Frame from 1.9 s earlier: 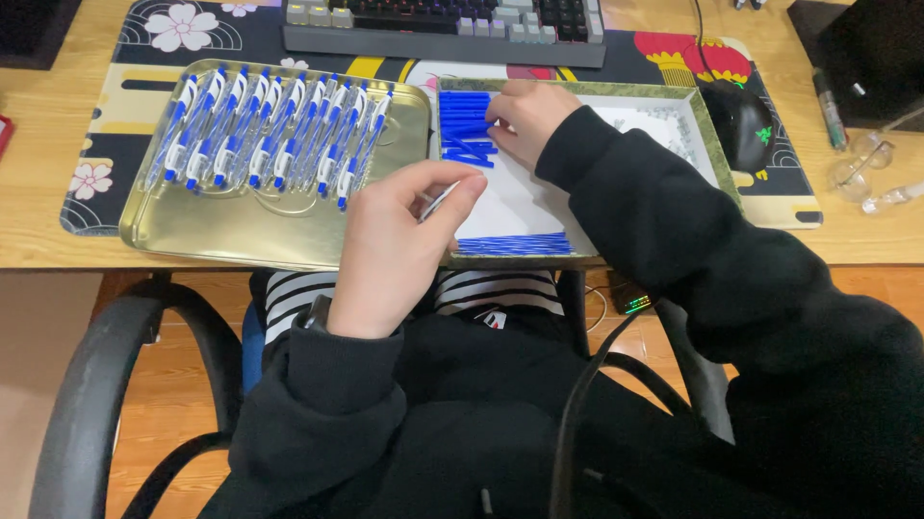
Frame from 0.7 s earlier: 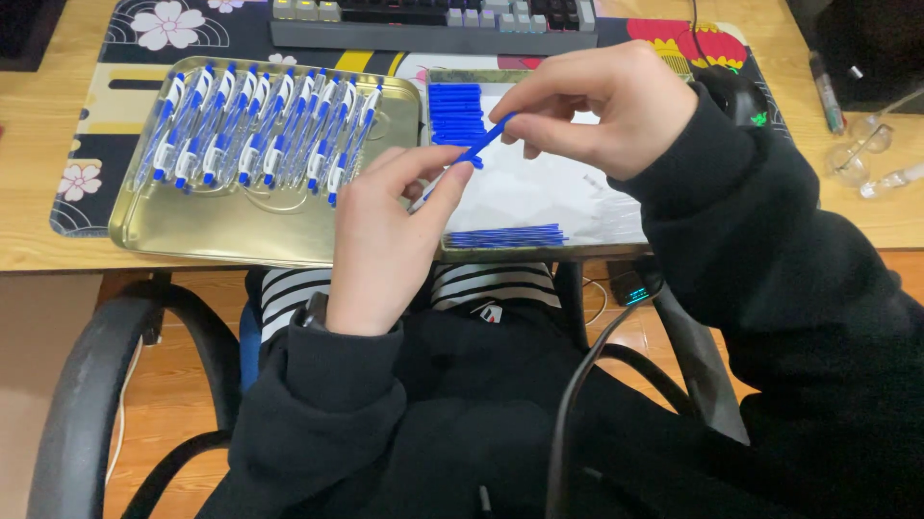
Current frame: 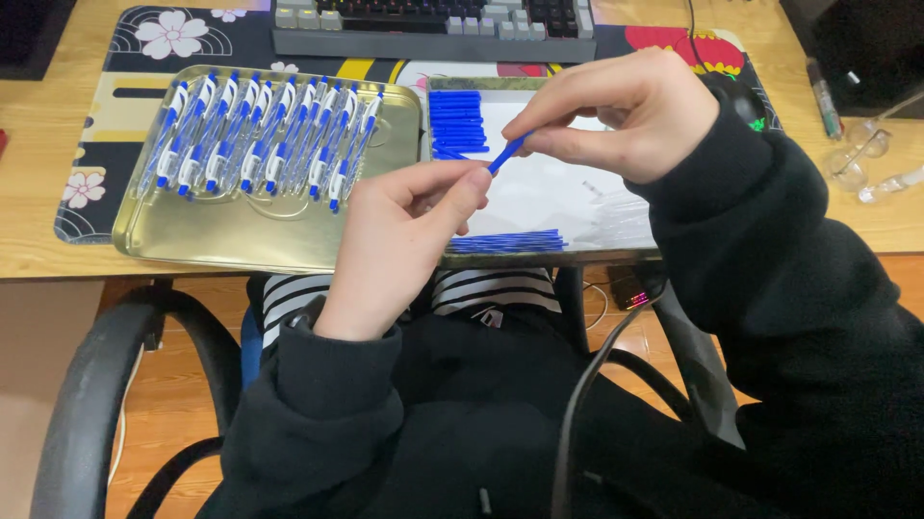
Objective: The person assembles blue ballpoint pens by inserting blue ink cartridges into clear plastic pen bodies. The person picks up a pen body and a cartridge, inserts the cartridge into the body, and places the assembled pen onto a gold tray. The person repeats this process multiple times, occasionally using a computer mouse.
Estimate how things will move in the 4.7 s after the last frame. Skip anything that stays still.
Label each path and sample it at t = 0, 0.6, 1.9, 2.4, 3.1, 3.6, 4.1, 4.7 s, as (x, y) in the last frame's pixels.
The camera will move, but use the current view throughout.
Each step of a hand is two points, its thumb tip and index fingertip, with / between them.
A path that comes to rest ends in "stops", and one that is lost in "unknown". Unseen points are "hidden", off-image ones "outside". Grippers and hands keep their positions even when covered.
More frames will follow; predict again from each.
clear pen body with white clip: (468, 185) hidden (369, 154) (317, 231) (388, 150) (396, 154) (383, 137) (367, 129)
short blue pen plunger: (507, 153) hidden (378, 130) hidden hidden (404, 141) (383, 101) hidden
left hand: (484, 180)/(492, 175) (476, 169)/(479, 170) (378, 150)/(370, 119) (320, 171)/(313, 191) (384, 158)/(402, 132) (384, 165)/(400, 153) (393, 159)/(381, 153) (382, 148)/(376, 130)
right hand: (525, 148)/(508, 132) (502, 211)/(454, 151) (724, 110)/(746, 78) unknown

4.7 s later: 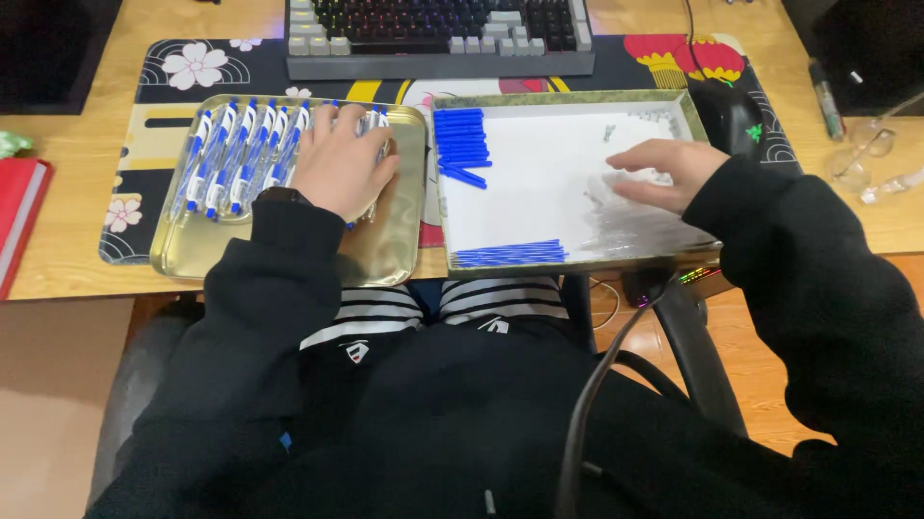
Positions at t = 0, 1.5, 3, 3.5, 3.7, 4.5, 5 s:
clear pen body with white clip: (378, 141) (361, 151) stops
clear pen body with white clip: (647, 180) (442, 151) (335, 124) (337, 129) (335, 122) (392, 193) (446, 208)
small metal spring: hidden hidden hidden (588, 200) (593, 168) (511, 121) (470, 169)
left hand: (392, 157)/(387, 140) (439, 182)/(448, 150) (323, 161)/(339, 130) (324, 166)/(336, 127) (331, 174)/(334, 156) (421, 195)/(432, 192) (459, 216)/(463, 164)
right hand: (622, 190)/(613, 164) (573, 169)/(583, 144) (597, 214)/(593, 209) (599, 204)/(607, 201) (597, 177)/(607, 173) (513, 126)/(508, 128) (471, 185)/(467, 176)

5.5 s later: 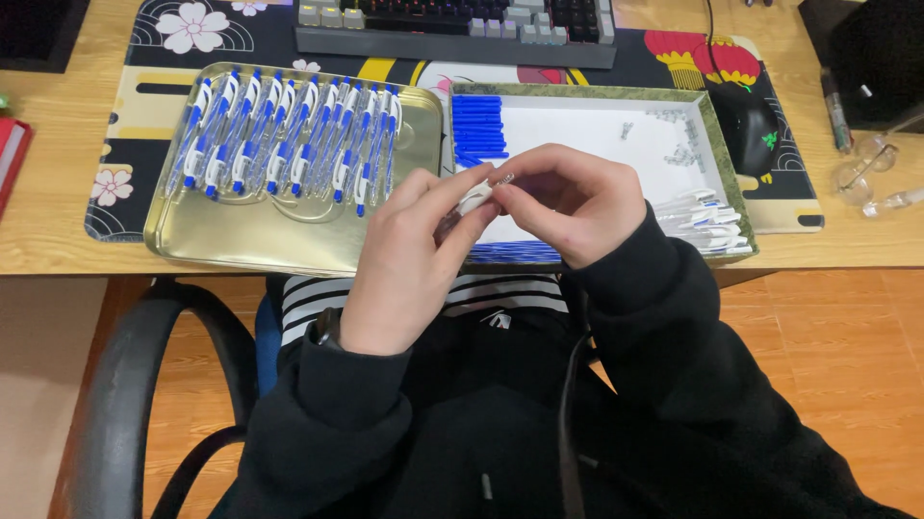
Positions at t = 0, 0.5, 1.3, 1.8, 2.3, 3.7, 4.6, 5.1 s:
clear pen body with white clip: (465, 206) (462, 204) (430, 189) (432, 191) (421, 190) (399, 184) (403, 210) (422, 210)
thin blue ink cartridge: hidden hidden hidden (521, 250) (495, 165) (508, 125) (498, 134) (460, 182)
left hand: (489, 210)/(495, 164) (480, 212)/(484, 159) (453, 193)/(448, 145) (454, 195)/(452, 152) (439, 197)/(443, 170) (430, 180)/(432, 188) (436, 192)/(444, 182) (456, 201)/(459, 181)
right hand: (500, 194)/(497, 178) (492, 199)/(481, 180) (506, 229)/(511, 222) (496, 247)/(499, 243) (508, 188)/(502, 183) (561, 100)/(539, 98) (547, 89)/(527, 99) (498, 158)/(476, 153)

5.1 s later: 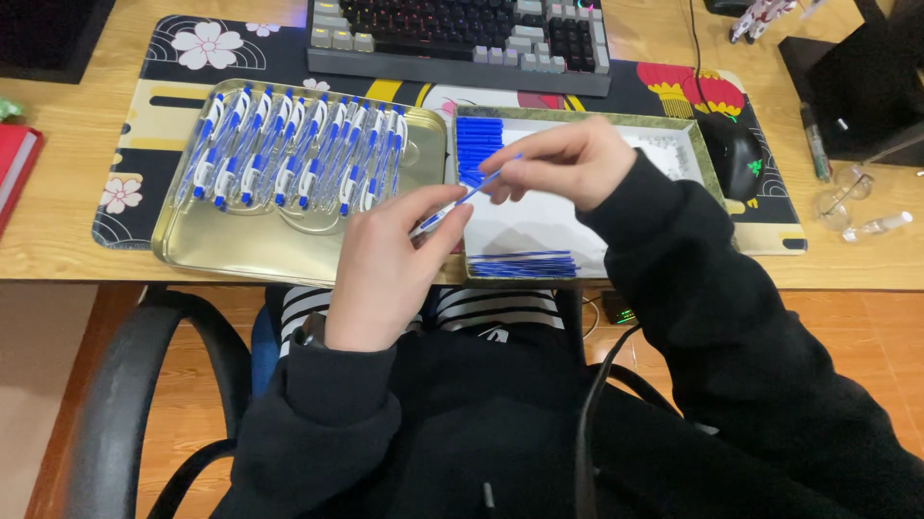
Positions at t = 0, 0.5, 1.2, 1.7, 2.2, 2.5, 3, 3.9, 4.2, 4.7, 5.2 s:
black computer mouse: (733, 156) (733, 156) (733, 156) (733, 156) (733, 156) (733, 156) (733, 156) (733, 156) (733, 156) (718, 131) (704, 128)
clear pen body with white clip: (432, 221) (423, 218) (424, 221) (414, 219) (431, 229) (431, 228) (421, 230) (457, 200) (463, 204) (445, 195) (420, 195)
thin blue ink cartridge: (468, 195) (428, 217) (428, 220) (417, 217) hidden hidden hidden hidden hidden hidden hidden
short blue pen plunger: hidden hidden hidden (495, 139) (519, 187) (512, 184) (488, 180) (468, 183) (477, 183) (451, 177) (424, 171)
left hand: (465, 213)/(467, 194) (455, 204)/(462, 197) (458, 207)/(461, 203) (450, 203)/(456, 195) (476, 211)/(484, 204) (472, 205)/(481, 207) (471, 203)/(480, 201) (457, 199)/(475, 180) (464, 206)/(477, 190) (442, 196)/(464, 180) (422, 190)/(435, 170)
right hand: (505, 174)/(483, 168) (483, 189)/(476, 151) (492, 177)/(485, 164) (492, 145)/(479, 139) (491, 211)/(487, 197) (500, 179)/(481, 176) (490, 191)/(500, 167) (637, 119)/(610, 97) (749, 118)/(776, 106) (713, 151)/(742, 107) (712, 151)/(726, 118)

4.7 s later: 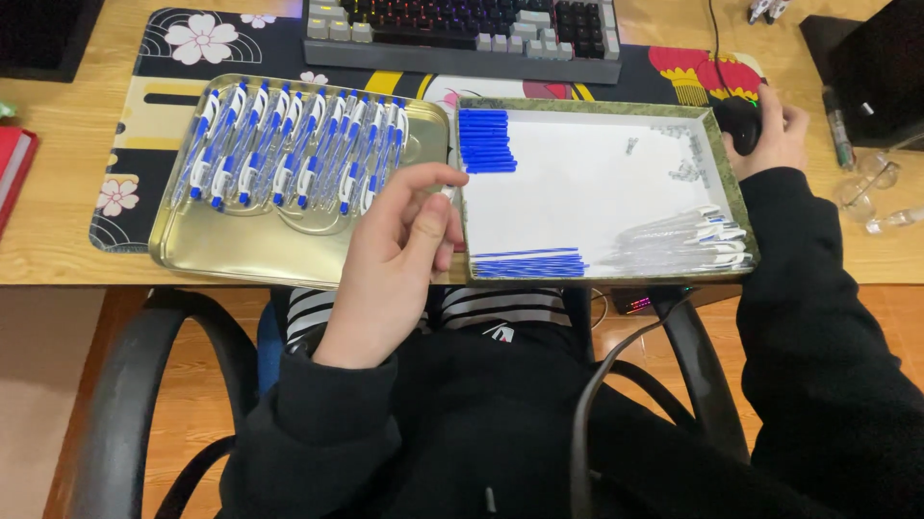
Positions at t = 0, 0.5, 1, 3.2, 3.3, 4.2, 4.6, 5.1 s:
black computer mouse: (738, 124) (724, 122) (732, 124) hidden (736, 142) (750, 126) (756, 120) (764, 132)
clear pen body with white clip: (446, 198) (420, 197) (402, 193) hidden (414, 168) hidden hidden (400, 198)
short blue pen plunger: (451, 181) (424, 176) (405, 172) hidden (416, 178) hidden hidden (394, 242)
left hand: (443, 199)/(466, 181) (422, 192)/(435, 171) (404, 190)/(414, 169) unknown
right hand: (729, 139)/(760, 92) (728, 139)/(744, 104) (737, 139)/(755, 105) unknown

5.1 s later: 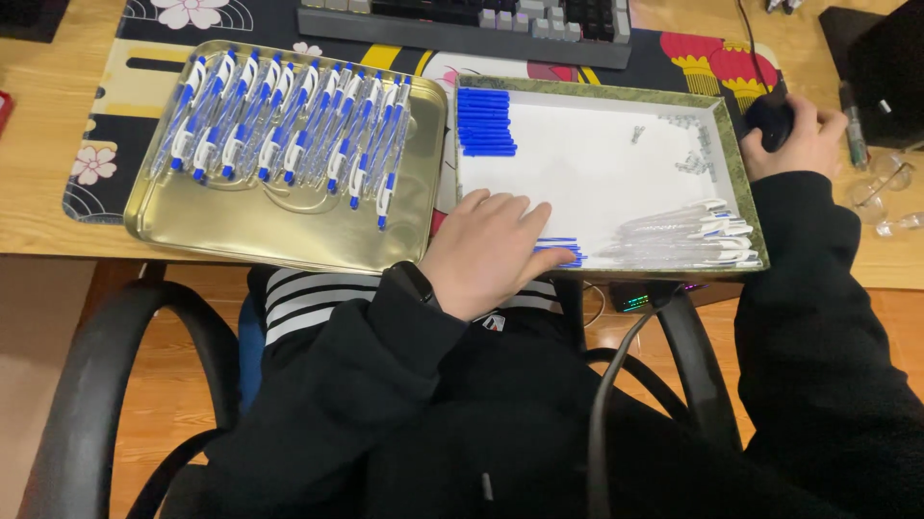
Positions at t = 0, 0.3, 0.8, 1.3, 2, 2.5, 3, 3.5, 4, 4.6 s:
clear pen body with white clip: hidden hidden hidden (672, 215) (633, 126) (587, 140) (462, 197) (463, 194) (452, 187) (453, 131)
small metal spring: hidden hidden hidden hidden hidden hidden hidden (659, 123) (673, 123) (658, 102)
left hand: (571, 258)/(534, 224) (556, 287)/(521, 265) (552, 282)/(517, 265) (561, 276)/(530, 261) (575, 201)/(567, 147) (526, 174)/(524, 155) (457, 144)/(465, 134) (473, 133)/(483, 125) (472, 121)/(485, 117) (493, 131)/(495, 137)
right hand: (759, 134)/(785, 101) (777, 114)/(826, 67) (656, 213)/(640, 184) (657, 222)/(651, 211) (650, 112)/(672, 97) (750, 53)/(743, 49) (626, 138)/(636, 127) (659, 143)/(657, 127) (674, 135)/(669, 123) (686, 119)/(655, 108)

